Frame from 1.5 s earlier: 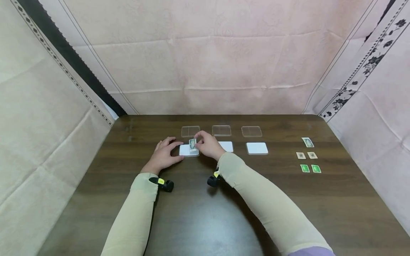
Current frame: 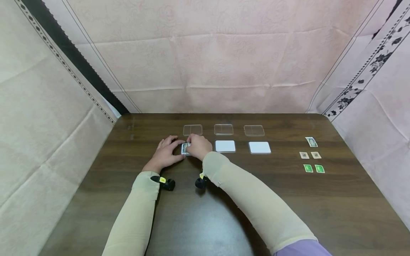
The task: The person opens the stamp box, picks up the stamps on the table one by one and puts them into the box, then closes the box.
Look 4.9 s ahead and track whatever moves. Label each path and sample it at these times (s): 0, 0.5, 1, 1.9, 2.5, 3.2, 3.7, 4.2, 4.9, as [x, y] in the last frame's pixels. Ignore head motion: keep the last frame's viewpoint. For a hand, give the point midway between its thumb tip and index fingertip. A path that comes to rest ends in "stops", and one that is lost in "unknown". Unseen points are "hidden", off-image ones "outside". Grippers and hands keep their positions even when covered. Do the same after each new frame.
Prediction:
white stamp with green picture: [311, 142] [311, 142] [311, 142] [311, 142] [311, 142] [310, 142] [311, 141] [309, 138] [297, 130]
right hand: [186, 145] [186, 145] [186, 143] [264, 119] [309, 130] [311, 140] [314, 137] [308, 134] [296, 127]

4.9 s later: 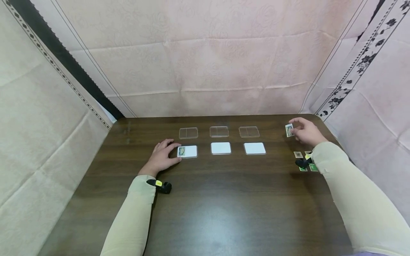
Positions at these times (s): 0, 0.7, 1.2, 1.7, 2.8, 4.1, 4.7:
white stamp with green picture: [290, 130] [271, 130] [253, 132] [229, 137] [197, 148] [192, 151] [194, 152]
right hand: [289, 127] [271, 126] [252, 129] [228, 133] [195, 145] stops

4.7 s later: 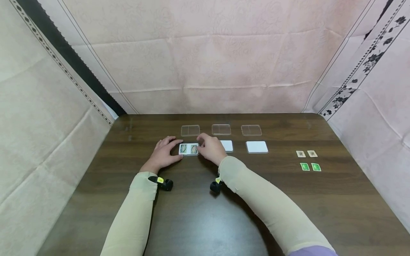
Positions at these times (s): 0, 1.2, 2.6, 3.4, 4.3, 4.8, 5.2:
small beige stamp: [300, 154] [300, 154] [300, 154] [300, 152] [299, 150] [291, 144] [274, 139]
left hand: [181, 148] [204, 148] [215, 145] stops
right hand: [196, 144] [246, 135] [298, 143] [299, 154] [300, 149] [291, 143] [275, 138]

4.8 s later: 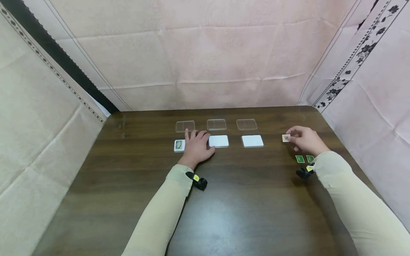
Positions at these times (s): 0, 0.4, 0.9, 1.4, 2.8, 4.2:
small beige stamp: [286, 138] [269, 134] [247, 131] [227, 135] [213, 140] [213, 140]
right hand: [286, 137] [270, 132] [247, 129] [227, 133] [212, 137] [265, 125]

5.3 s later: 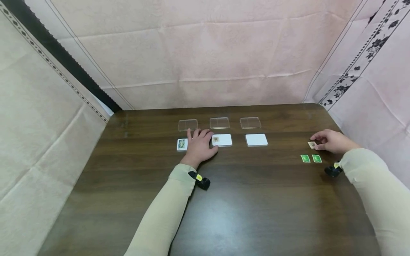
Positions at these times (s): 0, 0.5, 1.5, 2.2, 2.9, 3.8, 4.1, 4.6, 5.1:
small beige stamp: [313, 144] [314, 144] [300, 137] [275, 134] [242, 133] [228, 137] [227, 137] [224, 138] hidden
right hand: [312, 145] [312, 145] [301, 137] [275, 131] [242, 132] [226, 136] [225, 137] [219, 137] [213, 139]

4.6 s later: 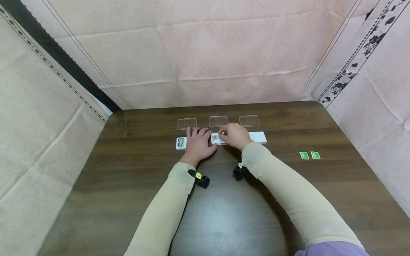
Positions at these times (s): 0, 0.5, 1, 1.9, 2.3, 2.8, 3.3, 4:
right hand: [218, 135] [213, 138] [213, 137] [214, 136] [214, 137] [214, 138] [222, 129] [278, 132]

